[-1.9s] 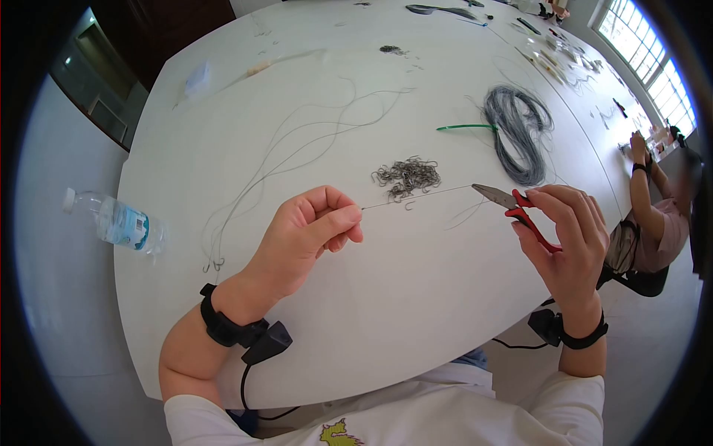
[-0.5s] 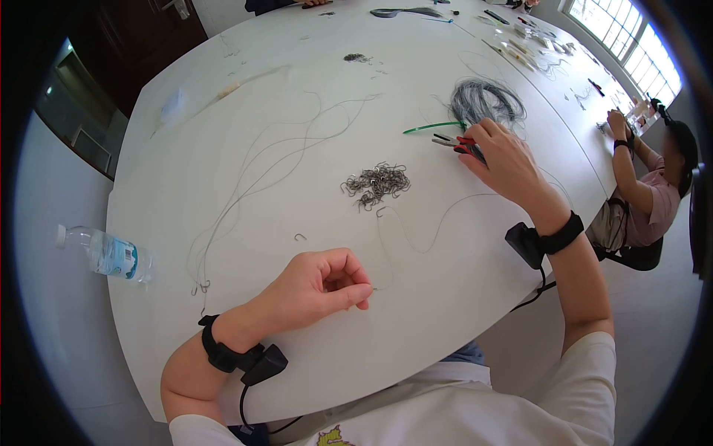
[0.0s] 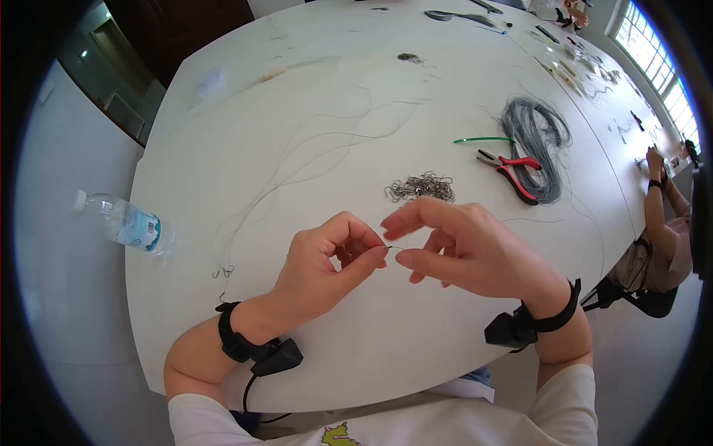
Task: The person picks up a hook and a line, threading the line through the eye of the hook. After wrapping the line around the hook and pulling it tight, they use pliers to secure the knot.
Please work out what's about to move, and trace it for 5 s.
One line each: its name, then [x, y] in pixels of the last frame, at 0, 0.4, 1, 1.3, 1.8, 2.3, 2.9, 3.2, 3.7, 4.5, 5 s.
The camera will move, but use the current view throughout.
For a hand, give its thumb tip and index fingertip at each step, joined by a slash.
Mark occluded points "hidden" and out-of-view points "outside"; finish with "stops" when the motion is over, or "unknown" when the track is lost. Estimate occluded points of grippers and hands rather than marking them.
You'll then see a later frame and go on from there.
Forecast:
thin grey fishing line: [515, 220] [505, 215] [502, 217] [502, 218] [502, 220] [500, 220] [501, 220] [500, 220] [497, 221] [392, 305] [389, 236]
small metal fishing hook: [388, 246] [391, 247] [385, 247] [384, 248] [385, 243] [387, 237] [387, 243] [386, 246] [389, 249] [413, 270] [397, 260]
left hand: [381, 251]/[375, 251] [379, 253]/[375, 248] [374, 250]/[370, 250] [373, 250]/[369, 249] [370, 245]/[370, 240] [372, 244]/[374, 229] [372, 242]/[371, 237] [380, 257]/[379, 250] [382, 256]/[376, 229] [380, 259]/[380, 241] [384, 264]/[385, 257]
right hand: [408, 259]/[399, 235] [409, 249]/[407, 244] [405, 250]/[405, 248] [404, 250]/[404, 250] [398, 245]/[400, 251] [402, 242]/[404, 240] [399, 240]/[410, 233] [398, 251]/[408, 245] [399, 247]/[404, 247] [426, 261]/[427, 254] [413, 262]/[421, 255]

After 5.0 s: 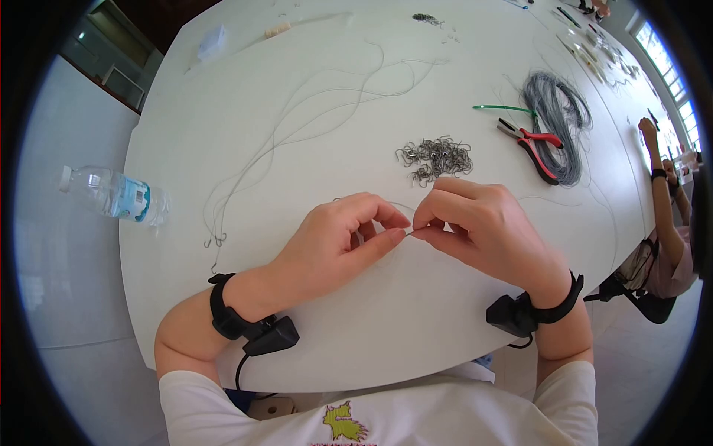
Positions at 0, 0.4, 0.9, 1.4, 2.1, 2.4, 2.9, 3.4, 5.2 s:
red-handled pliers: [529, 144] [529, 144] [529, 144] [529, 144] [529, 144] [528, 142] [534, 138] [549, 125] [462, 226]
thin grey fishing line: [401, 205] [400, 197] [391, 203] [394, 198] [440, 226] [463, 232] [465, 234] [462, 233] [413, 206]
small metal fishing hook: [409, 233] [406, 225] [399, 223] [399, 214] [400, 211] [402, 215] [407, 219] stops
left hand: [393, 237]/[394, 229] [395, 230]/[397, 232] [391, 230]/[387, 231] [391, 226]/[385, 224] [391, 228]/[383, 228] [394, 232]/[390, 231] [402, 232]/[395, 234] stops
right hand: [427, 236]/[436, 229] [421, 226]/[431, 223] [411, 238]/[407, 218] [416, 219]/[421, 212] [434, 198]/[440, 194] [546, 164]/[549, 150] [547, 162]/[550, 149] [557, 151]/[562, 141] [479, 239]/[479, 214]

